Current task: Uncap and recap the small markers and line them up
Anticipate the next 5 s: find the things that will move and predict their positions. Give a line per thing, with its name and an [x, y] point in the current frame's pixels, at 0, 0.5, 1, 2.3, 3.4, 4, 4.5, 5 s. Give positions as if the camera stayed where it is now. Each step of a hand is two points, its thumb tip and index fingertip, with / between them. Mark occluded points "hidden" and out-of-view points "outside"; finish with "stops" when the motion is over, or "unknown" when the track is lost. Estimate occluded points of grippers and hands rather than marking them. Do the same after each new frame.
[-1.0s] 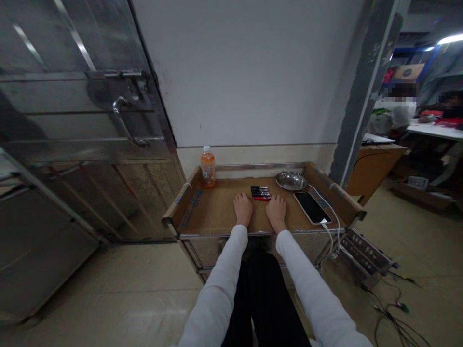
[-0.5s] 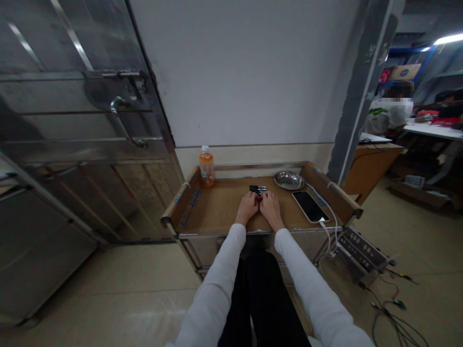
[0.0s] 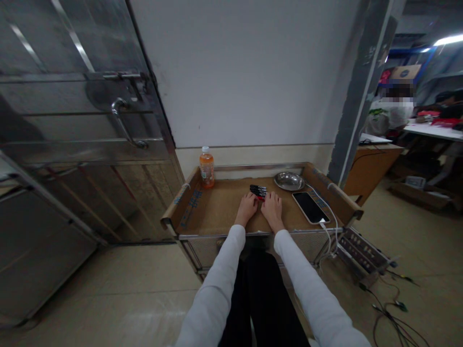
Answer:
small red marker: [260, 199] [259, 197] [261, 196] [264, 198] [241, 194] [235, 194] stops
left hand: [256, 201]/[258, 202] [254, 196]/[258, 194] [258, 197]/[263, 193] [260, 201]/[261, 199] [238, 196]/[239, 196] [253, 199]/[257, 196] [255, 200]/[258, 199] [256, 200]/[258, 199]

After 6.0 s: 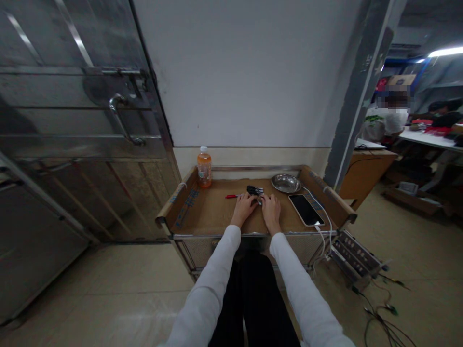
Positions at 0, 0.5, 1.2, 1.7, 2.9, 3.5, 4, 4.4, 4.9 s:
small black marker: [258, 200] [257, 196] [238, 196] [235, 196] stops
small black marker: [255, 193] [255, 193] [255, 193] [255, 193] [256, 194] [258, 196] [260, 197] [256, 194] [238, 195]
left hand: [257, 204]/[257, 200] [254, 199]/[255, 197] [240, 198]/[240, 196] [237, 196]/[239, 194] [254, 201]/[255, 200] [253, 199]/[258, 193] [255, 201]/[257, 199] [254, 199]/[256, 196] [236, 198]/[236, 196]

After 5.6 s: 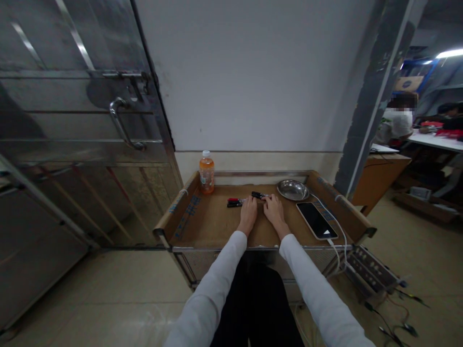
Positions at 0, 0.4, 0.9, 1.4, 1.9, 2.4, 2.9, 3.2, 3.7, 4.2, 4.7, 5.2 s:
small black marker: [260, 197] [261, 199] [263, 201] [263, 201] [264, 201] [264, 199] [265, 198] [265, 198] [265, 201] [262, 202] [244, 202] [238, 205]
left hand: [253, 204]/[255, 201] [256, 202]/[258, 201] [260, 205]/[262, 204] [262, 204]/[264, 203] [261, 203]/[261, 203] [263, 202]/[263, 199] [262, 206]/[265, 196] [263, 206]/[265, 197] [261, 206]/[260, 204] [258, 206]/[259, 203] [245, 205]/[245, 204] [239, 211]/[240, 207]
right hand: [267, 204]/[263, 200] [267, 204]/[266, 203] [269, 206]/[268, 206] [268, 207]/[266, 205] [270, 203]/[268, 202] [269, 204]/[266, 200] [269, 203]/[268, 200] [270, 203]/[268, 200] [275, 203]/[273, 202] [271, 204]/[269, 200] [265, 210]/[263, 198] [266, 206]/[262, 199]

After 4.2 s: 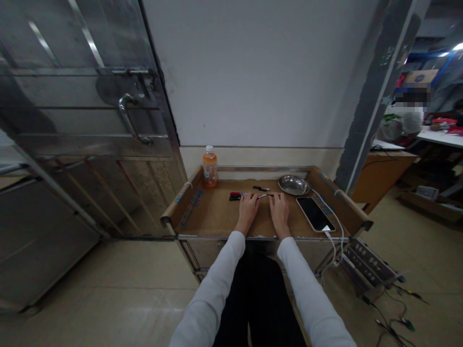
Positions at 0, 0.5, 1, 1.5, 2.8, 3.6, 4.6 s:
small black marker: [263, 196] [244, 196] [239, 198] [236, 201] stops
left hand: [259, 200]/[259, 197] [246, 198]/[245, 197] [240, 203]/[241, 200] [249, 203]/[251, 195] [256, 198]/[258, 196] [258, 197]/[261, 193] [261, 201]/[262, 199]
right hand: [271, 197]/[269, 194] [265, 203]/[263, 193] [266, 200]/[263, 193] [263, 196]/[258, 192] [265, 197]/[264, 195] [267, 197]/[263, 195] [272, 197]/[268, 194]

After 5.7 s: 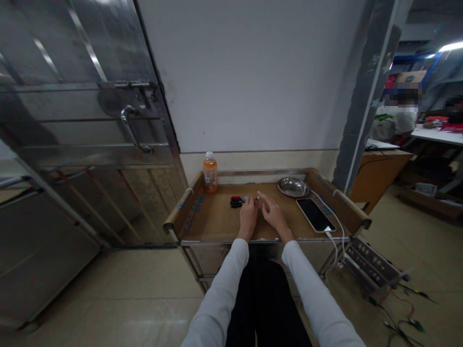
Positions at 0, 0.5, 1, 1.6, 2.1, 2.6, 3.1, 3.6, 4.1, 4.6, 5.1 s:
small black marker: [256, 200] [241, 204] [234, 207] [233, 208] [237, 209] stops
left hand: [256, 202]/[255, 201] [243, 207]/[243, 205] [250, 208]/[250, 203] [247, 208]/[246, 205] [257, 211]/[259, 207] [258, 210]/[263, 208] [258, 210]/[263, 208] [258, 211]/[263, 209] [256, 210]/[259, 208] [228, 211]/[226, 210] [234, 212]/[232, 208]
right hand: [264, 205]/[257, 194] [301, 213]/[319, 205] [300, 212]/[325, 206] [317, 202]/[318, 205] [324, 206]/[317, 215] [323, 202]/[314, 208] [322, 204]/[315, 209] [327, 209]/[321, 217] [327, 210]/[321, 217] [297, 198]/[289, 206] [261, 196]/[257, 200]

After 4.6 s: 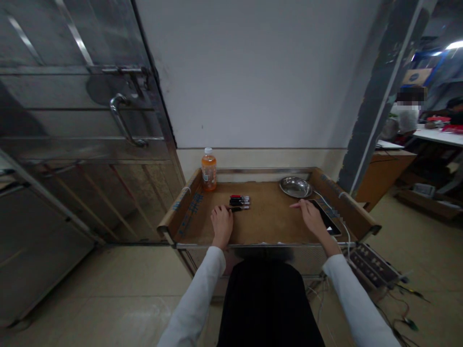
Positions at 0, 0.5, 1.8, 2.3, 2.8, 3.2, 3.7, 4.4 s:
small black marker: [238, 209] [239, 208] [258, 199] [251, 190] [254, 200] [257, 203] stops
left hand: [228, 211]/[225, 210] [233, 212]/[231, 208] [256, 197]/[257, 191] [247, 185]/[247, 182] [250, 200]/[251, 199] [247, 214]/[250, 212] [254, 210]/[256, 211] [253, 204]/[253, 203]
right hand: [301, 201]/[291, 207] [262, 196]/[258, 200] [259, 207]/[256, 201] [259, 203]/[256, 203] [264, 199]/[260, 197] [261, 203]/[256, 201] [265, 206]/[259, 201] [267, 205]/[261, 205]

